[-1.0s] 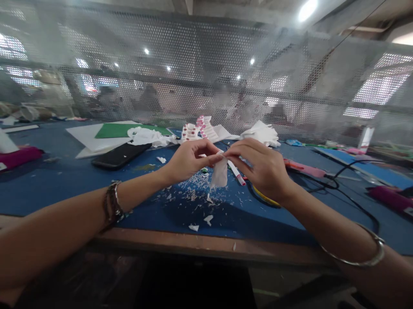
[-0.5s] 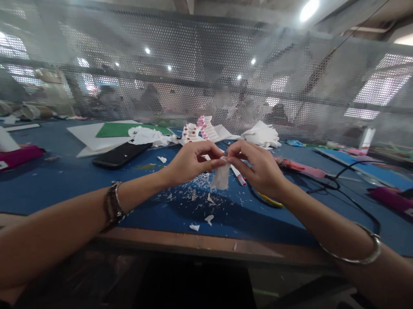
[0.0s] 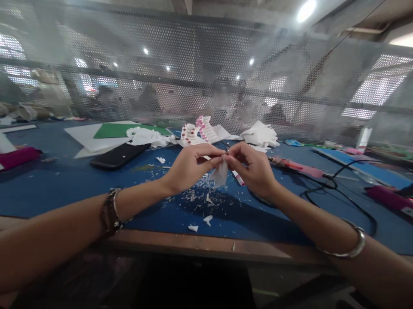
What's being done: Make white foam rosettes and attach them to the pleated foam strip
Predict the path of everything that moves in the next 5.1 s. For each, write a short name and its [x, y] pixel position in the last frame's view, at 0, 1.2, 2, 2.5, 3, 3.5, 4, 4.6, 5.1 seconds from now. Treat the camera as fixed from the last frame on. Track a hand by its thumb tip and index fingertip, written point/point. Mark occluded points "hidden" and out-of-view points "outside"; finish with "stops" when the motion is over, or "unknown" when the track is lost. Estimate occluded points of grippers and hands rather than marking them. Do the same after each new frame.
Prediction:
white foam rosette: [220, 169] [220, 164] [216, 172] [214, 173] [218, 166] [216, 167] [223, 166] [217, 157] [219, 160]
pink hot glue gun: [299, 168] [299, 168] [299, 168] [299, 168] [299, 168] [299, 168] [299, 168] [291, 143] [270, 139]
left hand: [225, 161]/[230, 159] [224, 156]/[230, 152] [224, 158]/[227, 159] [224, 161]/[225, 161] [225, 157]/[228, 156] [222, 158]/[226, 155] [221, 171]/[225, 168] [217, 161]/[216, 159] [215, 165]/[214, 168]
right hand: [225, 156]/[231, 162] [230, 159]/[232, 156] [231, 159]/[219, 160] [229, 162]/[222, 162] [228, 157]/[230, 161] [247, 144]/[246, 146] [297, 159]/[307, 164] [289, 143]/[286, 154] [264, 156]/[266, 150]

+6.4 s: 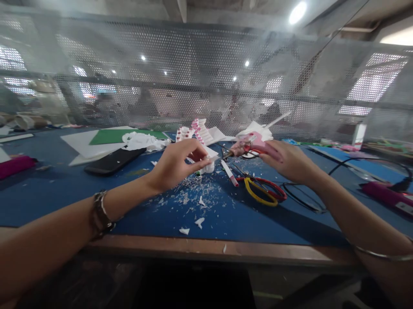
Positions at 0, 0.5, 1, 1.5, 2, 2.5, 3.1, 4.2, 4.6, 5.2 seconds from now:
white foam rosette: [209, 163] [211, 172] [214, 174] [215, 175] [216, 173] [216, 171] [217, 167] [217, 166] [215, 166] [215, 168]
pink hot glue gun: [254, 144] [265, 155] [283, 171] stops
left hand: [211, 162]/[204, 161] [216, 166]/[209, 163] [217, 168]/[212, 165] [217, 171]/[216, 168] [217, 166]/[211, 162] [219, 166]/[214, 163] stops
right hand: [260, 157]/[261, 156] [242, 157]/[254, 156] [217, 165]/[226, 161] [221, 163]/[228, 162] [222, 168]/[220, 169] [225, 165]/[219, 165] [225, 164]/[218, 161] [221, 166]/[218, 163] [224, 165]/[226, 153] [221, 166]/[223, 164]

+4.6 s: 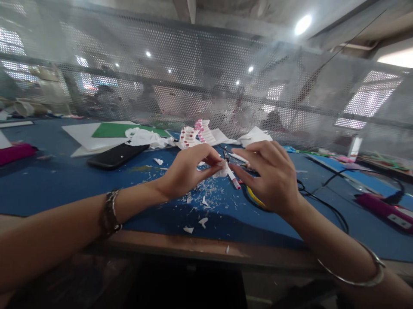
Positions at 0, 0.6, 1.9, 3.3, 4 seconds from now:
white foam rosette: [222, 167] [221, 170] [222, 176] [216, 178] [219, 171]
left hand: [223, 168]/[218, 166] [225, 169]/[220, 167] [224, 179]/[221, 181] [221, 178]/[222, 188] [221, 173]/[222, 177]
right hand: [231, 167]/[233, 155] [228, 168]/[228, 166] [225, 178]/[222, 175] [235, 171]/[239, 180] [238, 162]/[241, 176]

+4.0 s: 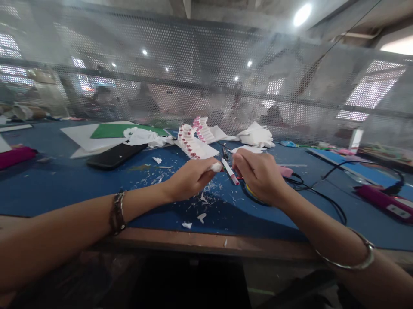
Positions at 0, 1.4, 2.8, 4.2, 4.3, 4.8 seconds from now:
white foam rosette: [216, 167] [215, 171] [217, 175] [214, 164] [214, 161] [214, 156]
scissors with yellow and red handles: [252, 192] hidden hidden [260, 175] [264, 173] [241, 176]
left hand: [218, 169]/[219, 173] [218, 171]/[215, 184] [216, 179]/[221, 184] [215, 170]/[208, 180] [214, 167]/[208, 179] [213, 158]/[216, 168]
right hand: [234, 158]/[238, 171] [217, 172]/[221, 179] [220, 179]/[216, 179] [270, 182]/[277, 187] [263, 178]/[273, 182] [232, 187]/[241, 188]

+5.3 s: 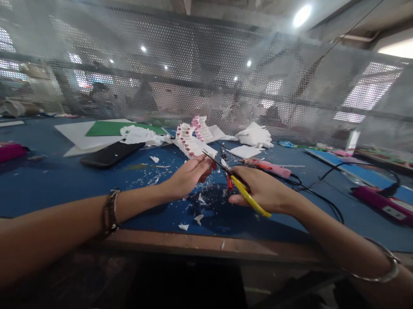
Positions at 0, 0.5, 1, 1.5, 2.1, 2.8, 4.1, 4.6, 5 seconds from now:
white foam rosette: [210, 157] [213, 161] [216, 164] [215, 166] [217, 169] [208, 173] [209, 174] [213, 169] [213, 162]
scissors with yellow and red handles: [236, 180] [238, 183] [237, 184] [238, 184] [234, 185] [241, 172] [276, 194] stops
left hand: [211, 160]/[211, 169] [214, 166]/[212, 176] [215, 171]/[212, 184] [215, 172]/[213, 185] [216, 175]/[211, 187] [199, 167]/[190, 175] [212, 179]/[212, 176] [210, 177]/[214, 167] [210, 179]/[216, 168]
right hand: [225, 201]/[231, 184] [229, 190]/[246, 194] [221, 196]/[237, 192] [226, 182]/[242, 186] [213, 186]/[234, 185] [231, 173]/[244, 180] [237, 174]/[235, 171] [214, 173]/[210, 172] [214, 170]/[210, 165]

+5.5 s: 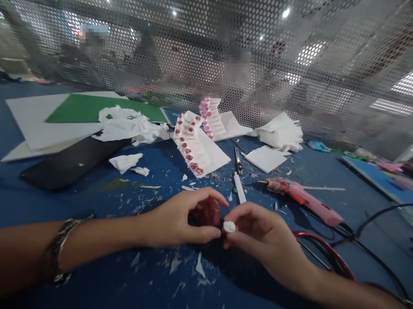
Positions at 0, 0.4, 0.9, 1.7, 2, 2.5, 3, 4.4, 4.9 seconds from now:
white foam rosette: [229, 227] [225, 218] [221, 218] [227, 225] [227, 221] [222, 216] [227, 224] hidden [216, 208]
left hand: [218, 235]/[226, 213] [224, 224]/[217, 222] [223, 226]/[216, 230] [222, 228]/[224, 225] [225, 235]/[221, 232] [222, 219]/[218, 230] [226, 234]/[212, 238] [224, 243]/[218, 235] [221, 212]/[218, 211]
right hand: [225, 235]/[226, 228] [223, 226]/[218, 220] [224, 223]/[208, 210] [222, 229]/[227, 227] [222, 222]/[230, 225] [218, 228]/[213, 206] [221, 228]/[224, 227] [226, 232]/[225, 237] [238, 215]/[233, 217]

